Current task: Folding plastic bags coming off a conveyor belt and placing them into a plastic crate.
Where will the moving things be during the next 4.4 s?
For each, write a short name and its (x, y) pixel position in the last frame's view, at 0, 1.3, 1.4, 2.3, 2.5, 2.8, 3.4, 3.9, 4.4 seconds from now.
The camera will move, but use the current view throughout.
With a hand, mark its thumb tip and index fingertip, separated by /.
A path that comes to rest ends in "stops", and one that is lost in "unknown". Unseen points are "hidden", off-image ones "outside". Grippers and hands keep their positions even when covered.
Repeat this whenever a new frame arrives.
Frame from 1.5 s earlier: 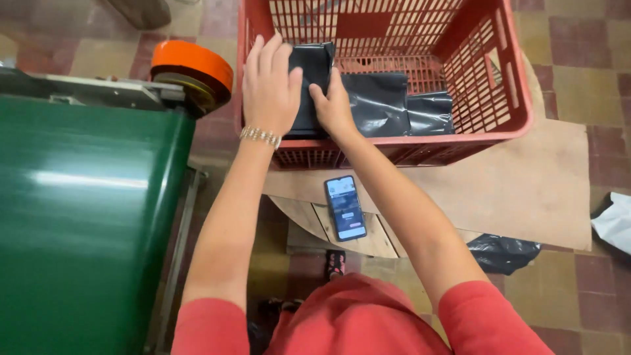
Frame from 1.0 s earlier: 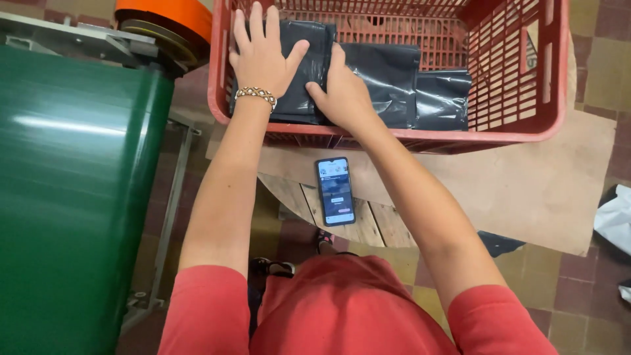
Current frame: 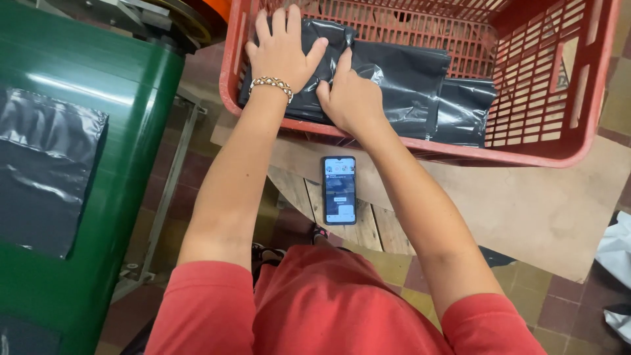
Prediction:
bundle of folded black plastic bags: (299, 69) (272, 82) stops
black plastic bag: (30, 337) (30, 337) (30, 337) (0, 309) (7, 307) (19, 307) (36, 293) (11, 319) (7, 329)
left hand: (322, 41)/(294, 8) (112, 326)/(91, 323) (84, 346)/(54, 348) outside outside outside outside outside outside
right hand: (325, 80)/(349, 51) (134, 317)/(129, 319) (88, 346)/(80, 345) outside outside outside outside outside outside

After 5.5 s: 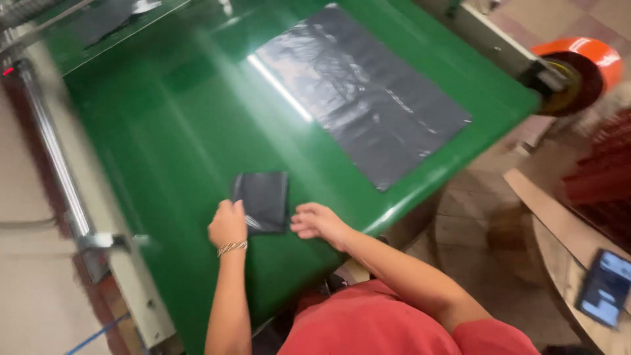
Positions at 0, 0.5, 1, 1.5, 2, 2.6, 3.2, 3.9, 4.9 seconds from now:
black plastic bag: (360, 96) (360, 96) (360, 96) (360, 96) (360, 96) (354, 94) (363, 104) (335, 117) (338, 113)
left hand: (241, 203)/(233, 210) (407, 195)/(398, 170) (386, 187)/(391, 173) (392, 178)/(398, 171) (394, 179)/(397, 174) (422, 185)/(393, 165) (355, 158)/(352, 152) (275, 85)/(272, 88) (315, 130)/(292, 126)
right hand: (302, 215)/(299, 211) (601, 341)/(617, 345) (606, 331)/(624, 317) (593, 313)/(610, 310) (460, 122)/(489, 106) (437, 116)/(444, 107) (461, 87)/(444, 86) (331, 53)/(327, 34) (384, 91)/(381, 88)

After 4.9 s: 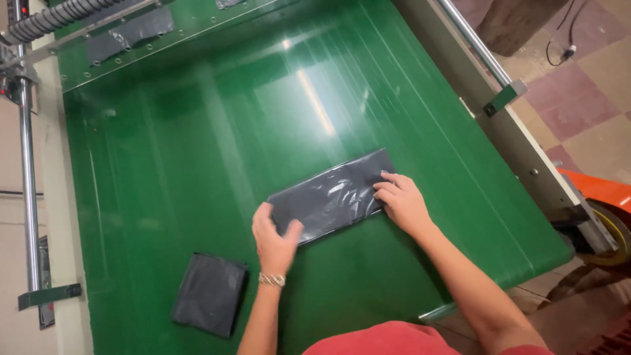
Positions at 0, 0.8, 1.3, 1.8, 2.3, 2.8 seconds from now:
black plastic bag: (210, 294) (210, 294) (210, 294) (238, 288) (269, 319) outside
black plastic bag: (332, 197) (358, 202) (356, 210) (229, 289) (263, 326) outside
left hand: (296, 223)/(273, 210) (332, 182)/(328, 198) (328, 231)/(322, 223) (204, 284)/(188, 283) (256, 303)/(248, 292) outside/(259, 353)
right hand: (383, 198)/(379, 197) (372, 210)/(367, 212) (356, 229)/(363, 203) (236, 309)/(245, 288) (266, 342)/(285, 306) outside

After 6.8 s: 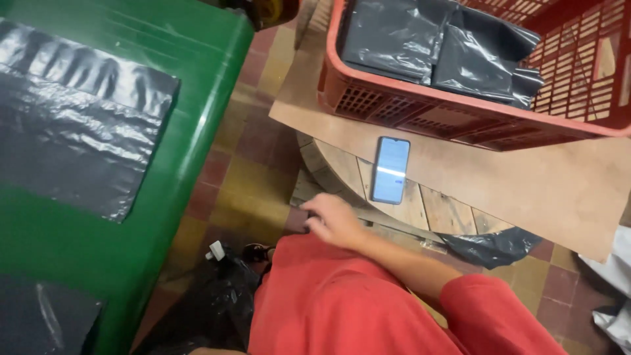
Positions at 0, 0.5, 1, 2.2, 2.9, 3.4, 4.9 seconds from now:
black plastic bag: (47, 318) (47, 318) (47, 318) outside (9, 290) (23, 276) outside
right hand: (307, 224)/(302, 209) (125, 314)/(114, 281) (27, 329)/(66, 291) (35, 319)/(13, 317) outside outside outside

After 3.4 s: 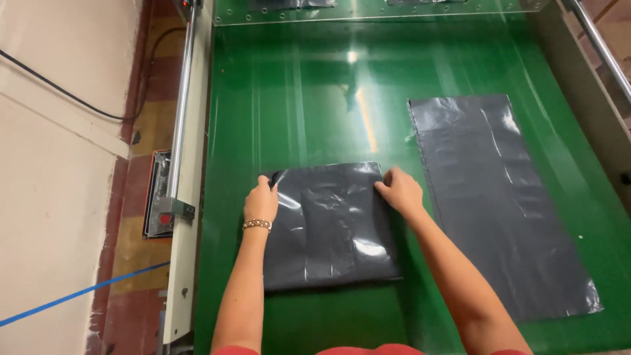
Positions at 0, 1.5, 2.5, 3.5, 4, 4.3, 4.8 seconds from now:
black plastic bag: (330, 227) (330, 255) (348, 267) (326, 267) stops
black plastic bag: (498, 205) (498, 205) (498, 205) (483, 203) (487, 201) (501, 223) (450, 222)
left hand: (275, 186)/(269, 186) (316, 256)/(305, 230) (313, 251)/(328, 270) (489, 340)/(492, 295) (493, 337)/(479, 285) (481, 323)/(478, 313) (424, 184)/(414, 185)
right hand: (375, 183)/(388, 178) (337, 275)/(342, 252) (359, 299)/(355, 301) (557, 282)/(584, 285) (579, 266)/(605, 249) (613, 293)/(606, 280) (528, 202)/(523, 193)

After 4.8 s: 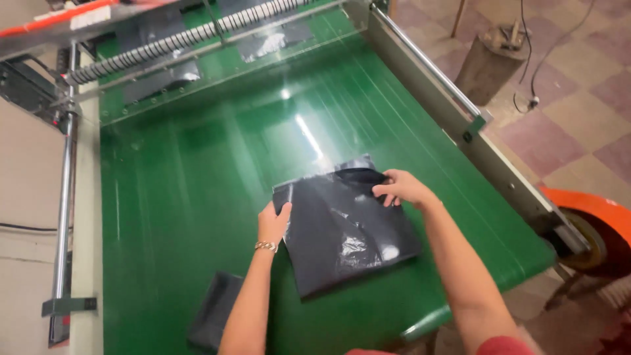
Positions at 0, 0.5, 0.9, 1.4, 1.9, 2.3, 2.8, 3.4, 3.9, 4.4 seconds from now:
black plastic bag: (215, 313) (215, 313) (215, 313) (215, 313) (215, 313) (215, 313) (215, 313) (240, 288) (237, 315) outside
black plastic bag: (343, 227) (343, 225) (340, 234) (342, 243) (359, 242) (368, 246) (383, 254) (255, 276) (244, 305) outside
left hand: (289, 205)/(285, 209) (296, 195)/(279, 189) (269, 212)/(302, 212) (301, 260)/(284, 245) (338, 291)/(345, 290) (344, 230)/(336, 241) (350, 253)/(342, 250) (224, 270)/(213, 269) (234, 299)/(228, 299) outside
right hand: (375, 191)/(378, 183) (354, 174)/(360, 149) (367, 192)/(365, 188) (395, 246)/(389, 245) (347, 292)/(338, 285) (381, 265)/(376, 256) (381, 271)/(385, 261) (251, 285)/(260, 265) (237, 316)/(248, 277) outside

